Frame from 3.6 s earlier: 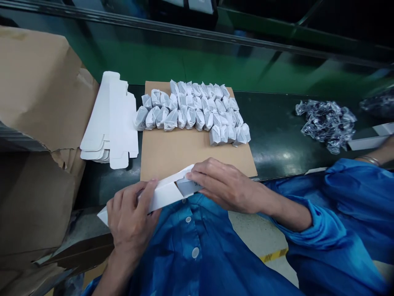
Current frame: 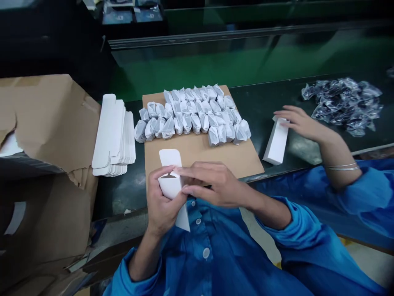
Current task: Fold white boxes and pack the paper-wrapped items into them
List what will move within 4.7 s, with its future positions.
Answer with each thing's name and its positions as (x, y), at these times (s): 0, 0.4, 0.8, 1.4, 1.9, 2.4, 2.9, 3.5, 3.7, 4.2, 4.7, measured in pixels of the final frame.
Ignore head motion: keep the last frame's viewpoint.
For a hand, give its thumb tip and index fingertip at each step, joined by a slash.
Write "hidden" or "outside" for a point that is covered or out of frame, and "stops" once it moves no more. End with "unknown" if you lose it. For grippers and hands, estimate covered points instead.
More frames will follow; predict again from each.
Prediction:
white cardboard box: (174, 192) (178, 195) (176, 189) (182, 189) (186, 189) (173, 183) (190, 182) (170, 178) (164, 190) (163, 195) (160, 188)
paper-wrapped item: (214, 136) (214, 136) (214, 136) (214, 136) (214, 136) (214, 136) (214, 136) (206, 137) (206, 141) (189, 162) (183, 145)
left hand: (186, 183)/(171, 168) (188, 184)/(176, 173) (192, 187)/(159, 158) (193, 190)/(172, 158) (193, 187)/(170, 153) (194, 191)/(159, 158) (184, 195)/(182, 172) (160, 190)/(159, 172) (149, 196)/(145, 180) (149, 196)/(144, 184) (146, 193)/(138, 180)
right hand: (189, 188)/(177, 174) (179, 173)/(180, 169) (178, 178)/(174, 176) (187, 182)/(178, 181) (185, 183)/(173, 174) (194, 203)/(183, 163) (188, 181)/(181, 178) (201, 140)/(205, 144) (206, 134)/(204, 138) (195, 161)/(186, 154) (190, 158)/(185, 143)

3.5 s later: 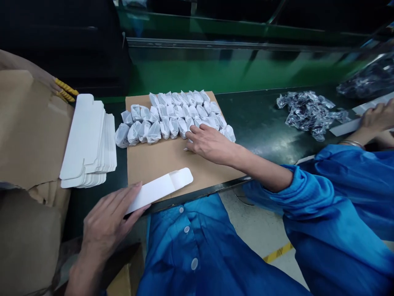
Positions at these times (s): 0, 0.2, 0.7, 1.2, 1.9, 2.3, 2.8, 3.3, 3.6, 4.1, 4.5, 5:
white cardboard box: (155, 190) (149, 204) (149, 209) (144, 202) (140, 195) (146, 195) (150, 191) (143, 191) (164, 185) (247, 149) (265, 136) (266, 134)
white cardboard box: hidden hidden hidden hidden (79, 139) (79, 139) (79, 139) (79, 139) (79, 139) (79, 139) (82, 139) (162, 142)
paper-wrapped item: (193, 143) (193, 147) (176, 169) (170, 151) (172, 183) (175, 181) (177, 177) (182, 169) hidden hidden hidden hidden
left hand: (146, 202)/(144, 183) (132, 209)/(127, 194) (132, 210)/(127, 198) (129, 207)/(119, 194) (130, 203)/(125, 186) (137, 206)/(132, 186) (144, 205)/(140, 183) (149, 199)/(137, 179) (162, 193)/(165, 176) (175, 181)/(176, 160) (92, 150)/(101, 145) (169, 201)/(158, 184)
right hand: (188, 146)/(193, 150) (193, 141)/(191, 144) (183, 168)/(173, 161) (177, 165)/(172, 149) (190, 190)/(176, 185) (190, 184)/(174, 173) (186, 183)/(178, 179) (185, 180)/(184, 151) (196, 171)/(198, 142) (255, 136)/(254, 120) (250, 117)/(253, 113) (159, 159)/(155, 151)

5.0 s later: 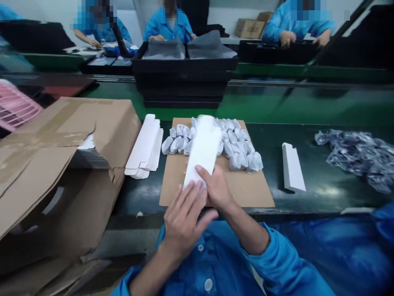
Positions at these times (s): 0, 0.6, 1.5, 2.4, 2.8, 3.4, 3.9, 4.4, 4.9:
white cardboard box: (202, 156) (203, 202) (195, 174) (193, 206) (193, 206) (197, 203) (185, 187) (192, 189) (181, 197)
paper-wrapped item: (235, 163) (235, 163) (235, 163) (235, 163) (235, 163) (235, 163) (239, 164) (223, 170) (218, 169)
left hand: (198, 206)/(195, 187) (183, 200)/(186, 193) (186, 192)/(164, 161) (198, 198)/(193, 186) (200, 201)/(192, 183) (199, 204)/(184, 171) (173, 167)/(168, 161) (190, 204)/(198, 182) (173, 204)/(176, 189)
right hand: (198, 168)/(193, 162) (207, 212)/(200, 186) (206, 189)/(211, 171) (201, 183)/(201, 182) (195, 191)/(196, 184) (196, 196)/(189, 189) (230, 173)/(235, 165) (233, 178)/(222, 172) (216, 179)/(218, 166)

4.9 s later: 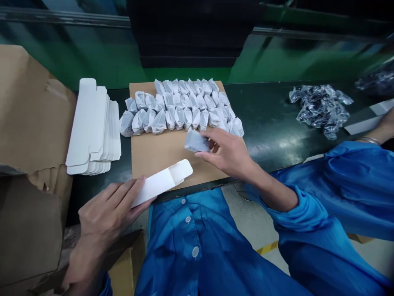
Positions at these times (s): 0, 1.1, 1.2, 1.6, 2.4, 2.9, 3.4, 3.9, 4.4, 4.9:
white cardboard box: (155, 184) (168, 191) (163, 185) (272, 137) (272, 140) (272, 140) (272, 140) (272, 140) hidden hidden
white cardboard box: (83, 123) (83, 123) (83, 123) (86, 116) (172, 177) (181, 190) (186, 182) (195, 140) (170, 195) (172, 196)
left hand: (149, 192)/(146, 177) (164, 195)/(162, 180) (169, 193)/(166, 178) (109, 138)/(86, 127) (153, 196)/(122, 168) (152, 199)/(161, 187) (155, 184)/(159, 177) (134, 201)/(123, 166) (180, 182)/(156, 162) (183, 185)/(170, 171)
right hand: (195, 155)/(195, 139) (191, 196)/(173, 162) (187, 187)/(173, 159) (282, 112)/(278, 106) (181, 178)/(182, 173) (198, 195)/(182, 168) (201, 189)/(190, 166) (208, 162)/(208, 142) (175, 191)/(164, 170) (169, 176)/(172, 170)

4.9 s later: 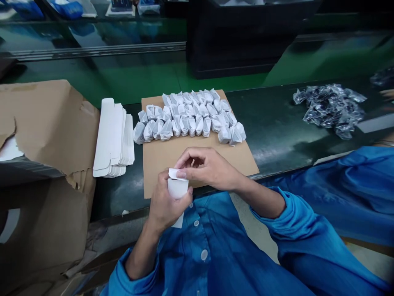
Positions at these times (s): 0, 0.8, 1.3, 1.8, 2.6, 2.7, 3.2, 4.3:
white cardboard box: (178, 194) (177, 193) (175, 190) (189, 184) (152, 177) (153, 177) (161, 191) (277, 145)
paper-wrapped item: (224, 135) (224, 135) (224, 135) (223, 129) (195, 170) (197, 162) (192, 178) hidden
left hand: (188, 186)/(176, 173) (190, 190)/(161, 158) (173, 179)/(148, 159) (181, 189)/(187, 171) (151, 190)/(142, 169) (152, 190)/(143, 169) (165, 197)/(159, 179) (123, 144)/(116, 135)
right hand: (174, 174)/(177, 170) (178, 182)/(171, 180) (181, 208)/(179, 169) (221, 141)/(215, 141) (196, 176)/(195, 163) (198, 168)/(197, 156) (198, 183)/(185, 172) (290, 119)/(280, 112)

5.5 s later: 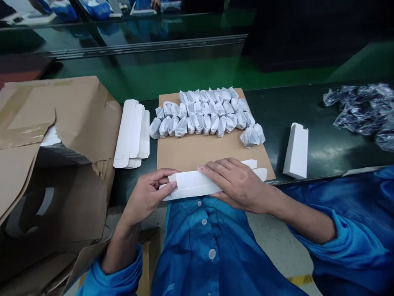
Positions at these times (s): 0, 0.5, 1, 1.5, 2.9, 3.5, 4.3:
white cardboard box: (203, 182) (211, 143) (187, 195) (189, 195) (191, 178) (183, 171) (183, 181)
paper-wrapped item: (249, 137) (249, 137) (249, 137) (249, 137) (249, 137) (220, 154) (206, 169)
left hand: (179, 184)/(178, 178) (169, 190)/(157, 156) (196, 185)/(183, 168) (199, 186)/(182, 166) (197, 184)/(199, 162) (180, 179)/(179, 158) (182, 184)/(183, 165)
right hand: (210, 193)/(199, 168) (216, 165)/(218, 146) (201, 176)/(191, 164) (187, 172)/(188, 167) (212, 180)/(203, 170) (222, 153)/(217, 146) (222, 171)/(205, 163)

